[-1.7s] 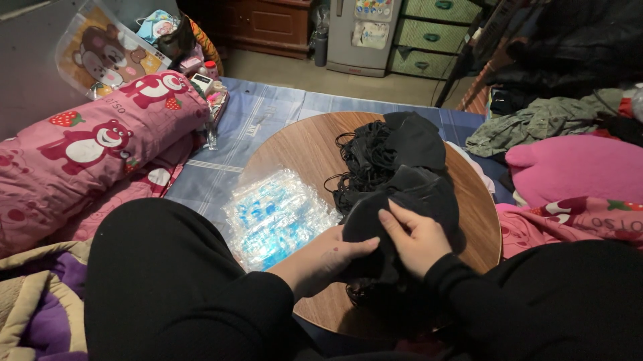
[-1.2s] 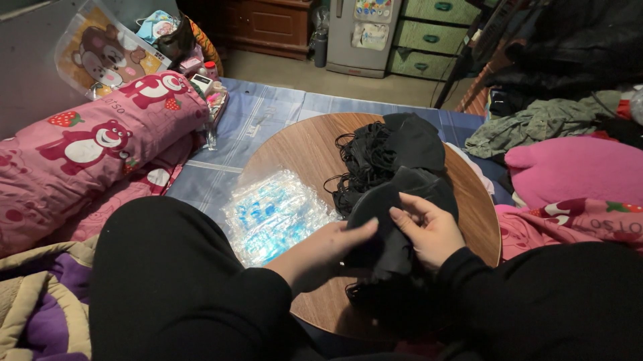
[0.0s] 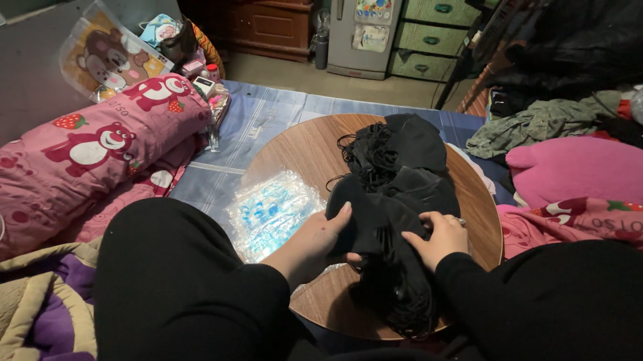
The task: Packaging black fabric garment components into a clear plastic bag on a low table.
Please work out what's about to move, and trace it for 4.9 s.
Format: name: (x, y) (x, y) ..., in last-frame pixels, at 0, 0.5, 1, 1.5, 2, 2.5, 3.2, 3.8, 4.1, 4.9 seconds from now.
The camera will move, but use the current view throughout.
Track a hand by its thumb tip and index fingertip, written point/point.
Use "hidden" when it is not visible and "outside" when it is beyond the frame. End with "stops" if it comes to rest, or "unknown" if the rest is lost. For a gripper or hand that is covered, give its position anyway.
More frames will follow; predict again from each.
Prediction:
stack of black fabric masks: (359, 216) (359, 215) (356, 213) (359, 212) (381, 236) (381, 233) (373, 223) (377, 234) (374, 225) (338, 196)
black fabric mask: (407, 249) (405, 243) (429, 206) (390, 232) hidden hidden hidden hidden hidden hidden
left hand: (356, 197)/(355, 220) (357, 198)/(354, 219) (357, 197)/(353, 217) (372, 216)/(372, 239) (352, 195)/(388, 232) (380, 231)/(386, 240) (386, 238)/(376, 242) (384, 223)/(380, 242) (382, 219)/(381, 239) (331, 184)/(335, 199)
right hand: (408, 237)/(424, 222) (405, 234)/(418, 229) (464, 184)/(474, 183) (398, 202)/(404, 200) (395, 207)/(399, 207) (390, 206)/(395, 208) (383, 210)/(383, 172) (386, 207)/(379, 184) (389, 211)/(385, 199) (398, 253)/(425, 220)

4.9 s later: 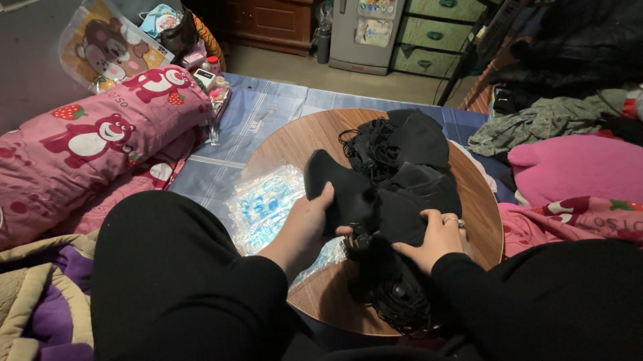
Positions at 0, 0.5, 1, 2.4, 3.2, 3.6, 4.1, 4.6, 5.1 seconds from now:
stack of black fabric masks: (340, 191) (326, 182) (329, 183) (380, 225) (372, 213) (361, 197) (335, 184) (339, 188) (341, 190)
black fabric mask: (397, 229) (399, 223) (429, 192) hidden hidden hidden hidden hidden hidden
black fabric mask: hidden hidden hidden hidden hidden (398, 256) (398, 256) (398, 256) (414, 243)
left hand: (332, 178)/(336, 193) (321, 163)/(327, 181) (324, 167)/(328, 185) (388, 202)/(389, 226) (374, 202)/(377, 216) (355, 185)/(359, 199) (328, 173)/(334, 187) (333, 175)/(337, 190) (335, 175)/(339, 190)
right hand: (398, 248)/(426, 216) (409, 236)/(433, 213) (452, 185)/(461, 188) (388, 204)/(399, 201) (384, 209)/(389, 208) (405, 211)/(413, 192) (402, 243)/(420, 223) (417, 263)/(454, 238) (428, 233)/(445, 218)

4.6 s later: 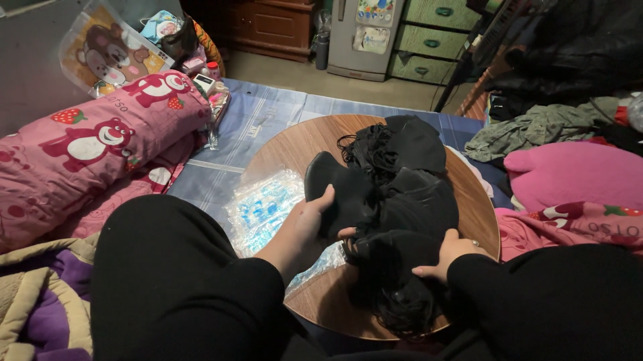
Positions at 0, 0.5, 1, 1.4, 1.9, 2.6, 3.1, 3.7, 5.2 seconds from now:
stack of black fabric masks: (340, 195) (342, 197) (339, 195) (331, 196) (352, 204) (379, 230) (378, 229) (372, 215) (350, 196)
black fabric mask: (400, 259) (413, 249) (412, 248) (420, 212) (385, 230) hidden hidden hidden hidden
left hand: (333, 181)/(337, 197) (336, 181)/(339, 196) (336, 181)/(337, 197) (329, 181)/(330, 196) (371, 211)/(367, 226) (353, 178)/(381, 219) (384, 224)/(382, 233) (374, 212)/(375, 221) (346, 192)/(342, 199)
right hand: (416, 269)/(453, 245) (427, 239)/(444, 224) (430, 236)/(445, 228) (446, 199)/(450, 194) (387, 219)/(391, 206) (387, 218)/(396, 201) (384, 218)/(395, 201) (390, 218)/(396, 222) (421, 241)/(436, 231)

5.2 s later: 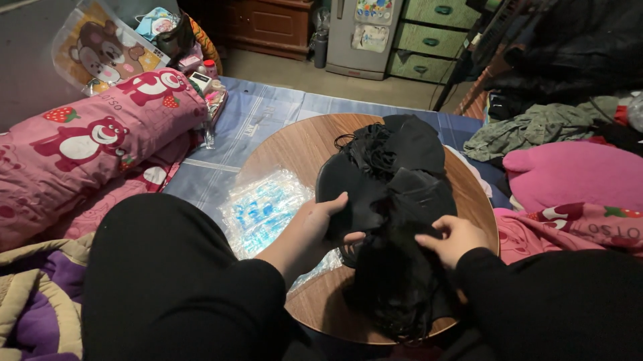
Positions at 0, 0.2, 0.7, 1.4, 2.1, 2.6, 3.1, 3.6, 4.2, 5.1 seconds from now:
stack of black fabric masks: (351, 196) (344, 196) (359, 196) (384, 224) (383, 221) (377, 211) (390, 224) (403, 215) (412, 213) (409, 220)
clear plastic bag with blue print: (268, 212) (268, 212) (268, 212) (268, 212) (268, 212) (268, 212) (268, 212) (268, 212) (284, 218) (284, 222)
black fabric mask: (404, 253) (421, 213) (387, 224) hidden hidden hidden hidden hidden hidden hidden
left hand: (347, 191)/(343, 198) (340, 189)/(336, 198) (373, 222)/(372, 222) (389, 201)/(387, 220) (384, 205)/(386, 221) (376, 194)/(373, 213) (389, 232)/(377, 238) (341, 234)/(310, 219) (300, 257)/(298, 256) (312, 256)/(307, 257)
right hand: (421, 241)/(436, 230) (434, 202)/(453, 200) (396, 203)/(406, 195) (392, 201)/(404, 199) (390, 199)/(389, 205) (409, 207)/(409, 211) (407, 206)/(408, 225) (420, 194)/(425, 217) (429, 191)/(431, 215) (425, 196)/(425, 214)

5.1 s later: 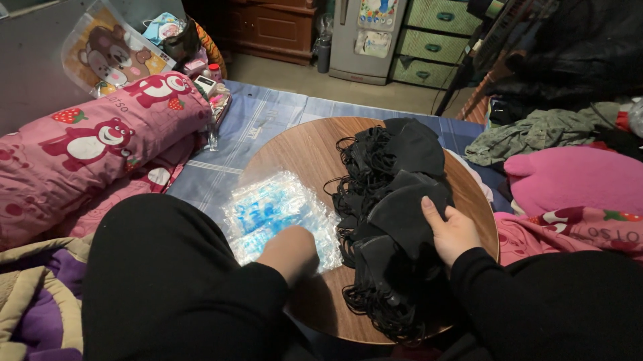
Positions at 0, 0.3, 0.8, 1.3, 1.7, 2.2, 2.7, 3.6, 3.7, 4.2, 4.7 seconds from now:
stack of black fabric masks: (407, 221) (399, 221) (377, 235) (389, 238) (402, 240) (399, 241) (395, 244) (393, 246) (393, 246) (389, 247) (386, 238)
clear plastic bag with blue print: (279, 221) (294, 205) (338, 212) (362, 226) (363, 228) (364, 226) (362, 232) (361, 215) (361, 215) (363, 210) (338, 176)
left hand: (309, 257)/(305, 257) (310, 193)/(309, 199) (362, 247)/(363, 219) (344, 249)/(352, 191) (327, 195)/(318, 202) (343, 216)/(338, 180) (339, 194)/(338, 194) (345, 196)/(348, 196) (348, 201)/(347, 203) (335, 191)/(351, 199) (329, 183)/(332, 189)
right hand: (422, 198)/(423, 215) (413, 204)/(410, 220) (393, 201)/(395, 206) (399, 217)/(396, 225) (409, 214)/(407, 222) (407, 215)/(406, 221) (404, 219)/(402, 221) (398, 222)/(397, 225) (398, 222)/(398, 225) (394, 227)/(397, 229) (386, 218)/(396, 219)

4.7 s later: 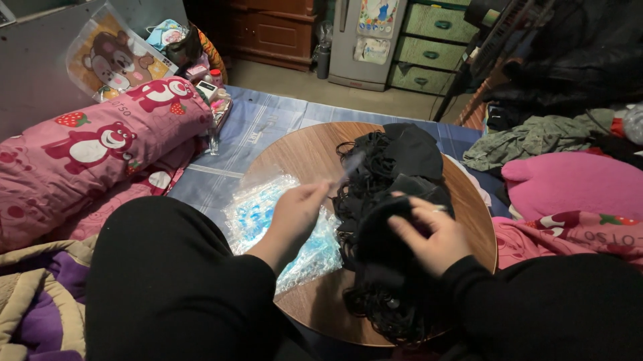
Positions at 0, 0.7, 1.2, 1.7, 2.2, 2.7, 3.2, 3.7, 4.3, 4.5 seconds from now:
stack of black fabric masks: (388, 241) (370, 261) (384, 262) (391, 253) (386, 253) (385, 254) (374, 227) (396, 238) (379, 244) (381, 246)
clear plastic bag with blue print: (342, 178) (368, 217) (382, 212) (383, 211) (383, 213) (380, 212) (378, 224) (395, 228) (391, 242) (393, 244)
left hand: (332, 186)/(334, 192) (357, 218)/(356, 233) (370, 216)/(381, 209) (377, 224)/(389, 214) (376, 220)/(385, 214) (377, 222)/(389, 213) (405, 258)/(419, 250) (416, 251)/(413, 234) (358, 207)/(348, 211) (367, 215)/(352, 218)
right hand: (387, 221)/(397, 222) (369, 263)/(375, 258) (380, 235)/(381, 239) (396, 218)/(393, 224) (398, 229)/(398, 234) (382, 219)/(398, 222) (403, 231)/(394, 225) (404, 232)/(397, 224) (393, 230)/(393, 222) (392, 233)/(393, 226)

